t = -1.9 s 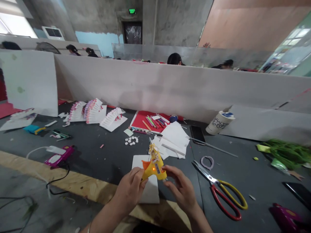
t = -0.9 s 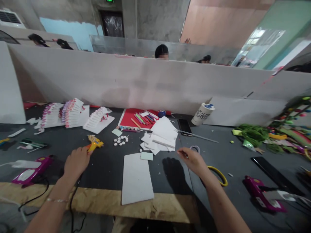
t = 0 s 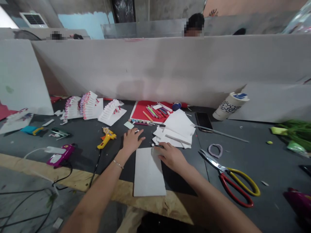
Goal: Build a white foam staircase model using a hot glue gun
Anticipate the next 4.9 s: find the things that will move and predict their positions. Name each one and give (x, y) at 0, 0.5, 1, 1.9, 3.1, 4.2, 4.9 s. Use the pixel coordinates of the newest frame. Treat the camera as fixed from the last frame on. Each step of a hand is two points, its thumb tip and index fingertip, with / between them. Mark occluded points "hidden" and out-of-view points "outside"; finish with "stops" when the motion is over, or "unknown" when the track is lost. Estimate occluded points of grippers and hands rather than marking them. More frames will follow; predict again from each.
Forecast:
pale green rectangular card: (156, 151) (166, 151) hidden hidden (174, 151) stops
left hand: (143, 137)/(142, 131) (144, 138)/(140, 129) (144, 137)/(141, 133) (139, 134)/(138, 129) (167, 160)/(168, 160) (169, 160)/(171, 160) (167, 158)/(169, 156)
right hand: (161, 156)/(155, 149) (167, 151)/(163, 146) (163, 144)/(159, 139) (145, 131)/(144, 130) (169, 159)/(168, 158) (174, 156)/(173, 162) (173, 161)/(170, 161)

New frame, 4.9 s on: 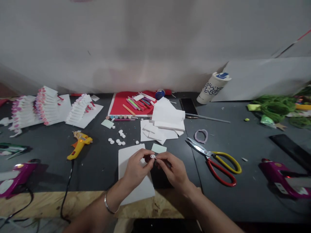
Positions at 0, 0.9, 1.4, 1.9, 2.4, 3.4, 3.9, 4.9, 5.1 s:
small white foam disc: (153, 156) (153, 159) (156, 159) (152, 158) (152, 157) (154, 168) (156, 165) stops
left hand: (152, 158)/(154, 155) (152, 160)/(156, 158) (153, 162)/(155, 166) (151, 160)/(153, 159) (151, 159)/(155, 156) (160, 173)/(148, 169) (158, 169)/(158, 163) (157, 167)/(158, 163) (156, 164)/(158, 163)
right hand: (158, 161)/(155, 161) (156, 160)/(153, 160) (157, 161)/(156, 163) (159, 161)/(156, 163) (158, 161)/(153, 163) (154, 168)/(154, 171) (157, 165)/(157, 168) stops

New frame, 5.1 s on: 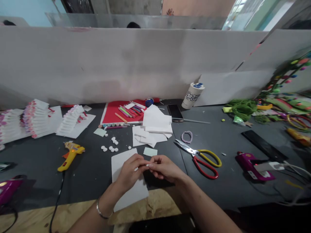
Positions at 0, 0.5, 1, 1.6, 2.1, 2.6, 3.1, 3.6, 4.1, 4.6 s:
small white foam disc: (147, 165) (149, 163) (148, 166) (149, 167) (151, 165) (151, 163) (152, 162) (154, 163) (153, 160) (151, 161)
white foam staircase with pink trim: (75, 122) (75, 122) (75, 122) (61, 127) (43, 126) (43, 126) (43, 126) (81, 119) (87, 117) (87, 117)
white foam staircase with red-pink trim: (44, 118) (44, 118) (44, 118) (44, 118) (44, 118) (52, 125) (67, 122) (64, 122) stops
left hand: (147, 166)/(150, 164) (146, 166)/(149, 164) (148, 166)/(150, 165) (93, 130)/(88, 133) (67, 125)/(66, 124) (73, 135)/(70, 131) (81, 130)/(82, 129) (99, 131)/(98, 128) (150, 150)/(152, 145) (153, 163)/(154, 163)

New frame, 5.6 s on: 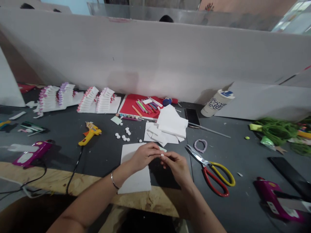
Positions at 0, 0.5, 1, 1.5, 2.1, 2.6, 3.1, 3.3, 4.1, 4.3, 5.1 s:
yellow hot glue gun: (91, 133) (91, 133) (91, 133) (91, 133) (91, 133) (91, 133) (91, 133) (91, 135) (116, 138) (128, 139) (142, 158)
small white foam disc: (162, 155) (162, 155) (162, 153) (158, 154) (106, 151) (118, 147) (114, 145) (92, 146) (118, 156) (123, 160) (129, 143)
left hand: (162, 155)/(166, 154) (165, 159)/(162, 156) (165, 156)/(164, 155) (163, 158)/(159, 155) (106, 152)/(106, 151) (121, 148)/(117, 148) (114, 146)/(113, 145) (93, 148)/(92, 147) (115, 157)/(119, 153) (123, 162)/(123, 161) (131, 145)/(130, 145)
right hand: (161, 157)/(160, 157) (161, 157)/(161, 158) (162, 155)/(162, 157) (164, 161)/(163, 161) (160, 161)/(160, 160) (161, 161)/(160, 161) (160, 162)/(159, 162) (159, 163)/(158, 163) (111, 144)/(110, 143) (121, 142)/(122, 140) (136, 163)/(139, 168)

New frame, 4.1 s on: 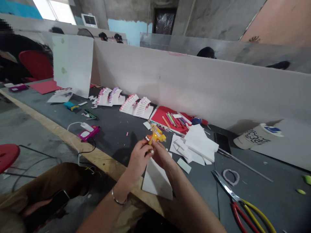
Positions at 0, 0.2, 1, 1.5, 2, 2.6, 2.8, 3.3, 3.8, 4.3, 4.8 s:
yellow hot glue gun: (156, 136) (167, 140) (177, 161) (178, 163) stops
small white foam disc: (152, 151) (157, 157) (162, 144) stops
left hand: (149, 151)/(153, 150) (157, 158)/(157, 157) (165, 147)/(161, 146) stops
right hand: (151, 139)/(147, 139) (160, 141)/(158, 140) (169, 163)/(167, 169) (167, 165)/(169, 170) (165, 165)/(169, 171) (164, 167)/(169, 173) (163, 168)/(168, 174) stops

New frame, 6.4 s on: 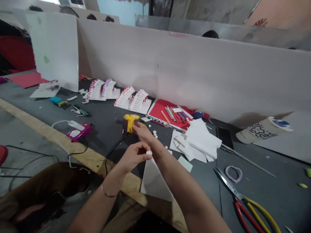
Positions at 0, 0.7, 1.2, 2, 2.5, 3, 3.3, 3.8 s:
small white foam disc: (149, 153) (162, 149) (168, 151) (151, 125) (150, 129) (150, 127) hidden hidden
left hand: (154, 158)/(148, 154) (161, 152)/(160, 152) (168, 153)/(167, 155) (148, 130)/(149, 131) (146, 131)/(148, 132) (147, 125)/(150, 128) (147, 125)/(150, 129) (168, 156)/(168, 158)
right hand: (132, 120)/(133, 119) (168, 159)/(160, 150) (170, 153)/(166, 155) (186, 147)/(179, 147) (170, 148)/(166, 148) (165, 138)/(160, 135) (193, 150)/(188, 147) (192, 164)/(190, 160)

